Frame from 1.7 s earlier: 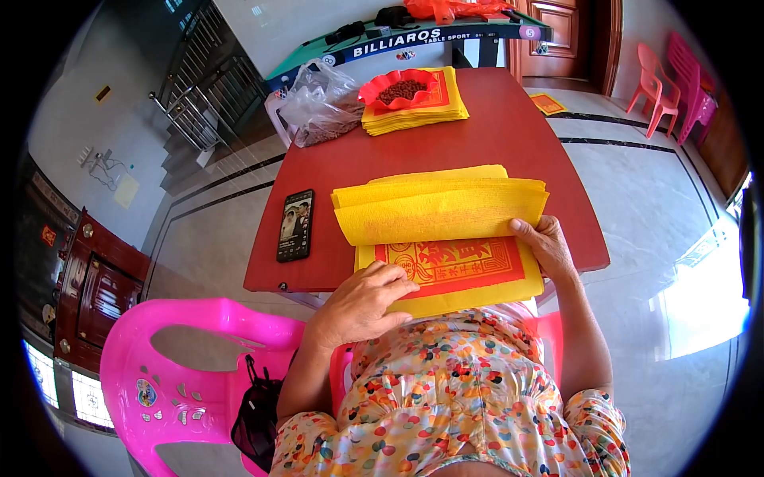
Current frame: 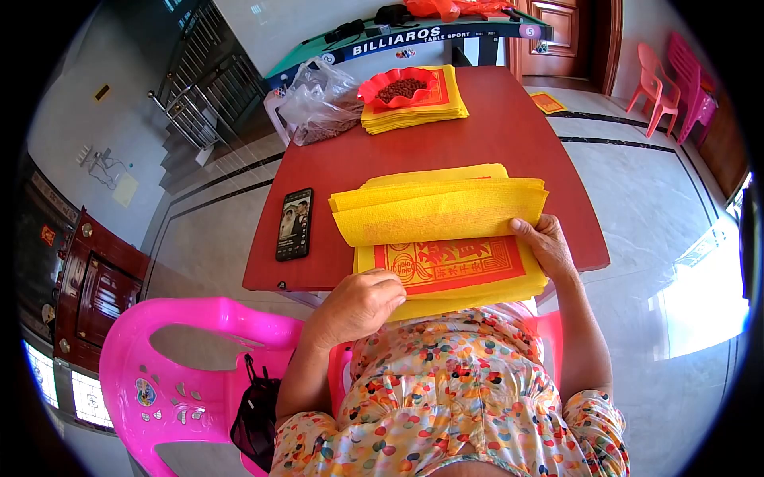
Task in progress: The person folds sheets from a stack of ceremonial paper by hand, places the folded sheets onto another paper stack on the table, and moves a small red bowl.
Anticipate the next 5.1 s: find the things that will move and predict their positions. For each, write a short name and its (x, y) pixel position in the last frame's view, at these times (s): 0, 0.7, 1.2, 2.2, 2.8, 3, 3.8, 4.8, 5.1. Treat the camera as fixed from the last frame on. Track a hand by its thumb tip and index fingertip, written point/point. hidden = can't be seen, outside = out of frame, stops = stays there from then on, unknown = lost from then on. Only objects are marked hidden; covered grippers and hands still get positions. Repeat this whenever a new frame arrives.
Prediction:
left hand: (401, 300)/(399, 297) (404, 311)/(402, 302) (405, 315)/(404, 303) (398, 290)/(392, 287) (384, 263)/(380, 261) (378, 253)/(371, 253) (366, 251)/(359, 245) (407, 322)/(415, 288) (407, 322)/(415, 288)
right hand: (514, 220)/(503, 223) (514, 220)/(503, 222) (514, 220)/(503, 223) (514, 221)/(503, 222) (525, 213)/(509, 222) (536, 207)/(512, 212) (512, 224)/(501, 221) stops

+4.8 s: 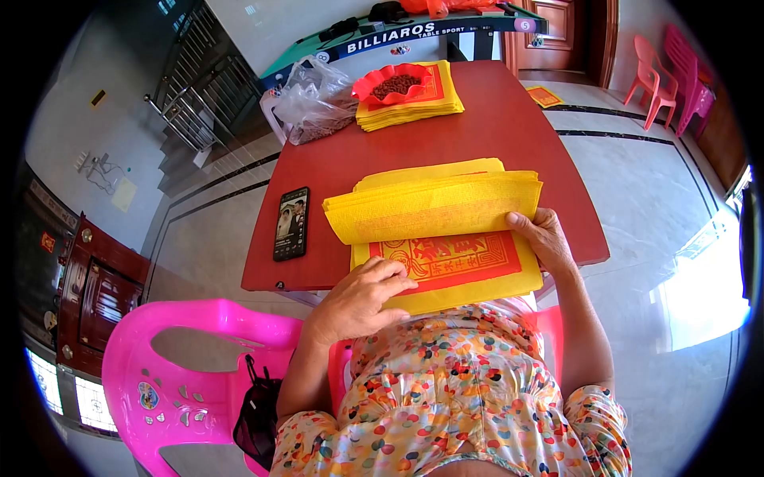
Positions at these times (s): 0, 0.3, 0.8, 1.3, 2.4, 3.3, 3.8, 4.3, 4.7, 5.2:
left hand: (405, 319)/(412, 285) (405, 320)/(412, 286) (408, 317)/(411, 285) (402, 313)/(410, 284) (358, 245)/(356, 243) (400, 317)/(405, 291) (395, 320)/(405, 288) stops

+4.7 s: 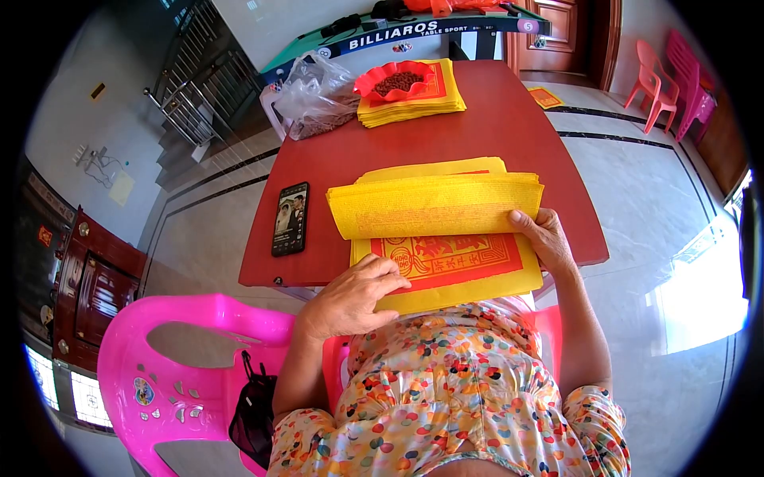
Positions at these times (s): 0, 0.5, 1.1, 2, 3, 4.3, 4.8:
left hand: (394, 317)/(406, 286) (391, 317)/(404, 289) (389, 294)/(386, 291) (384, 285)/(384, 281) (366, 245)/(362, 245) (393, 316)/(404, 283) (392, 317)/(405, 283)

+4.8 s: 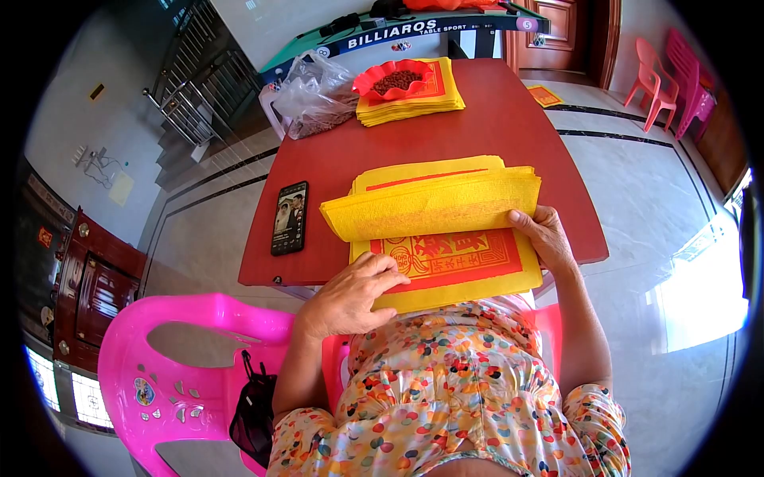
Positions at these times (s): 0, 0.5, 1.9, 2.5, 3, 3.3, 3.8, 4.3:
bundle of yellow and red ceremonial paper: (432, 204) (431, 204) (435, 221) (435, 219) (434, 198) (430, 220) stops
left hand: (391, 316)/(404, 282) (389, 308)/(403, 278) (360, 241)/(355, 240) (360, 240)/(355, 237) (311, 214)/(328, 228) (332, 220)/(354, 223) (366, 242)/(372, 229) (368, 236)/(377, 223)
right hand: (513, 212)/(501, 215) (513, 211)/(501, 216) (562, 197)/(507, 200) (522, 229)/(502, 213) (512, 215)/(502, 216) (499, 236)/(499, 196) (523, 201)/(531, 183) (500, 193)/(493, 195)

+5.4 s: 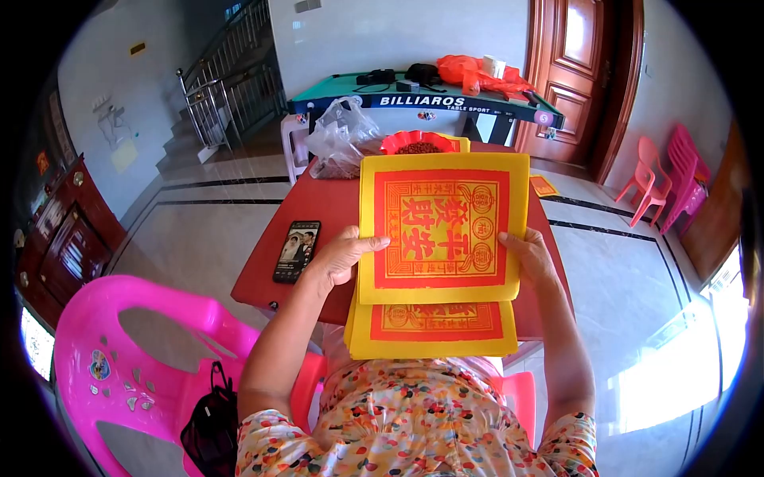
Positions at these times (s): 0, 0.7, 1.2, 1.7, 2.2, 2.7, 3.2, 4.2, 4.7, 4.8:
bundle of yellow and red ceremonial paper: (442, 228) (438, 170) (479, 153) (502, 132) (483, 126) (445, 136) (429, 153) (439, 161) stops
small red scalloped bowl of beans: (418, 145) (418, 145) (418, 145) (421, 148) (415, 150) (348, 117) (358, 124) (421, 150) stops
left hand: (387, 239)/(394, 231) (399, 201)/(406, 194) (472, 185)/(476, 177) (404, 153)/(410, 164) (403, 159)/(406, 161) (328, 136)/(334, 135) (334, 140)/(340, 141) (395, 164)/(394, 175) (409, 275)/(410, 269) (419, 292)/(420, 285)
right hand: (501, 232)/(493, 227) (516, 217)/(470, 217) (503, 192)/(498, 183) (529, 157)/(524, 153) (509, 151)/(504, 148) (470, 152)/(466, 152) (453, 164)/(452, 163) (498, 195)/(501, 199) (527, 254)/(520, 260) (523, 266)/(517, 260)

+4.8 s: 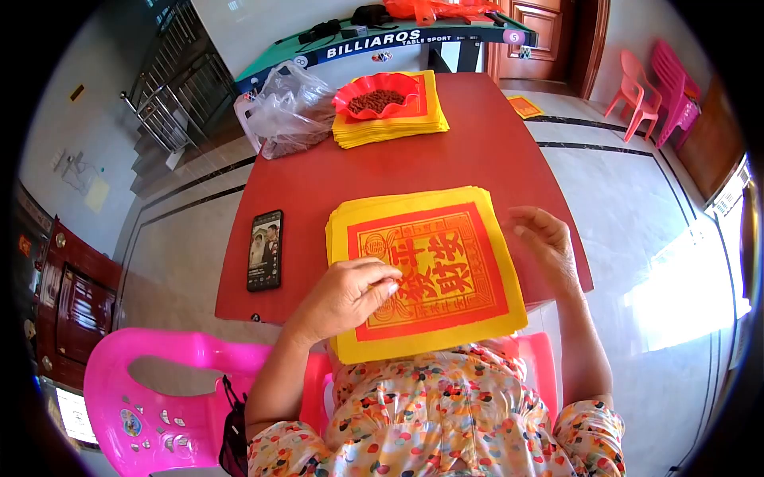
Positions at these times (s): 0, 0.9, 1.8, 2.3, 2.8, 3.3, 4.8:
yellow and red ceremonial paper sheet: (424, 270) (426, 267) (428, 268) (428, 263) (428, 261) (422, 244) (425, 233)
left hand: (395, 285)/(395, 273) (388, 361)/(393, 324) (380, 339)/(377, 334) (376, 331)/(375, 329) (366, 302)/(366, 296) (318, 297)/(303, 276) (384, 343)/(387, 320)
right hand: (520, 224)/(512, 216) (496, 270)/(484, 259) (499, 262)/(485, 258) (534, 246)/(486, 259) (545, 256)/(489, 258) (498, 265)/(486, 264) (503, 262)/(487, 263)

